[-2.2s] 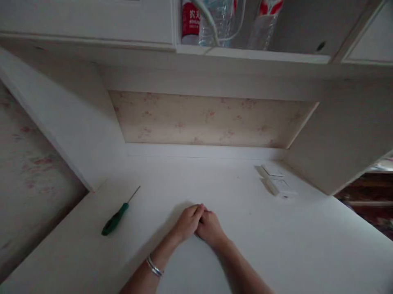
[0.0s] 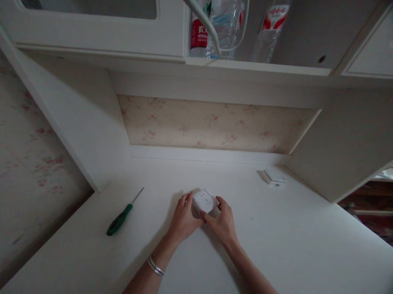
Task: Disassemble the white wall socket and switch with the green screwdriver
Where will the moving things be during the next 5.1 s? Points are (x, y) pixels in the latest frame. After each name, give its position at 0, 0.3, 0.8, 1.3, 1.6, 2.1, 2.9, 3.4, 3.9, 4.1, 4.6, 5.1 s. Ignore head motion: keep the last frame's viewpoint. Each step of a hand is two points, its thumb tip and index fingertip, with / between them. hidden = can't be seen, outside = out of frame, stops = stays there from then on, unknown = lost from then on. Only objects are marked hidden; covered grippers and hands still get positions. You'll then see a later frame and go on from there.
white wall socket with dark frame: (204, 202) (206, 205) (204, 207) (206, 210) (204, 209) stops
white socket cover plate: (204, 200) (206, 203) (203, 206) (200, 200) (186, 188) (150, 173) (142, 173) stops
green screwdriver: (123, 216) (123, 216) (123, 216) (123, 216) (123, 216) (123, 216) (124, 214) (166, 213) (206, 198) (224, 192) (212, 193) (208, 193)
left hand: (202, 218)/(194, 192) (204, 221)/(197, 193) (204, 220)/(197, 193) (201, 209)/(191, 190) (187, 193)/(177, 182) (153, 176)/(144, 169) (140, 204)/(130, 205) (166, 200)/(167, 205) (194, 199)/(200, 207) (195, 209)/(191, 198) (199, 220)/(194, 196) (199, 219)/(194, 197)
right hand: (204, 212)/(215, 198) (209, 214)/(216, 202) (217, 209)/(214, 206) (219, 208)/(217, 203) (214, 211)/(212, 204) (212, 213)/(210, 206) (217, 212)/(213, 210) (192, 250)/(190, 228) unknown

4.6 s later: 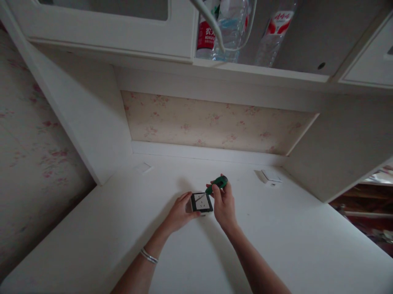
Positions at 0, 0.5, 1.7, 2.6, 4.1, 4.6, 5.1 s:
green screwdriver: (212, 188) (208, 188) (197, 184) (194, 182) (195, 177) stops
right hand: (215, 186)/(220, 175) (210, 186)/(214, 174) (194, 174)/(202, 172) (191, 174)/(200, 170) (194, 183)/(191, 174) (191, 177)/(195, 175) (194, 179)/(189, 174)

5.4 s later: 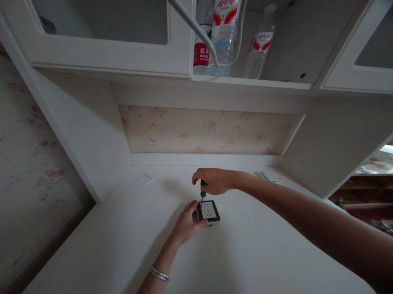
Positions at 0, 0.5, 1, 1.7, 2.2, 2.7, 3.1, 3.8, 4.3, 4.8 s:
green screwdriver: (203, 189) (202, 191) (203, 191) (201, 190) (203, 189) (202, 190) (202, 190) (225, 192) (225, 194) (221, 191)
right hand: (202, 189)/(194, 186) (197, 186)/(199, 183) (200, 189)/(194, 183) (198, 190)/(188, 180) (198, 187)/(199, 184) (199, 188)/(193, 181) (201, 189)/(196, 185) (225, 188)/(225, 188) (221, 191)/(221, 193) (219, 187)/(219, 185)

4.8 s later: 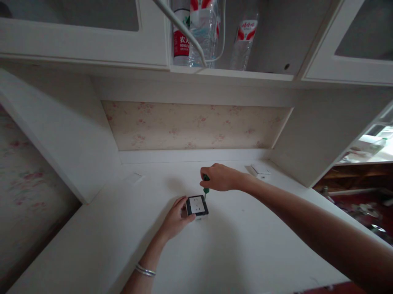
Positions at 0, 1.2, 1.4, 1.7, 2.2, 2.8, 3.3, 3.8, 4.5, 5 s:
right hand: (203, 182)/(205, 180) (200, 177)/(207, 174) (204, 186)/(203, 179) (203, 183)/(206, 180) (206, 184)/(202, 177) (202, 181)/(201, 175) (201, 177)/(201, 176) (204, 181)/(194, 176) (202, 181)/(191, 176) (201, 187)/(193, 180)

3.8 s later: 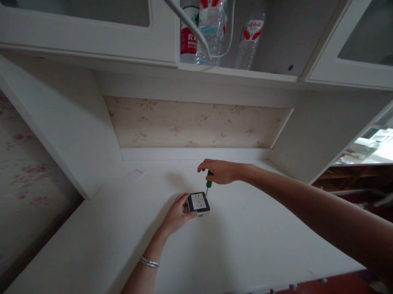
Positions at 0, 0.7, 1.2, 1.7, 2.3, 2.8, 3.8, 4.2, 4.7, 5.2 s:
green screwdriver: (209, 180) (209, 181) (207, 181) (208, 181) (206, 180) (207, 181) (208, 183) (224, 189) (220, 210) (227, 212)
left hand: (195, 213)/(191, 194) (195, 212)/(191, 194) (195, 212)/(191, 194) (195, 213)/(190, 192) (199, 217)/(189, 193) (200, 218)/(188, 193) (200, 216)/(189, 194) (201, 217)/(192, 197) (203, 211)/(192, 193) (205, 216)/(193, 191)
right hand: (208, 177)/(198, 172) (206, 177)/(195, 173) (205, 183)/(197, 176) (206, 177)/(205, 177) (203, 180)/(205, 176) (206, 177)/(202, 174) (207, 178)/(207, 180) (228, 186)/(225, 184) (224, 219)/(217, 206) (215, 199)/(210, 195)

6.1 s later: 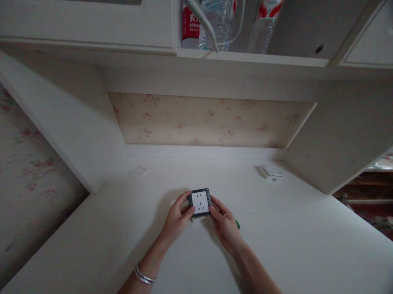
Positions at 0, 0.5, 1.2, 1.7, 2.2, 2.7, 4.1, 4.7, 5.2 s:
left hand: (195, 206)/(191, 192) (195, 203)/(199, 200) (195, 205)/(196, 199) (196, 205)/(192, 195) (193, 204)/(197, 200) (195, 206)/(198, 201) (195, 208)/(196, 214) (195, 207)/(196, 213) (191, 201)/(198, 203)

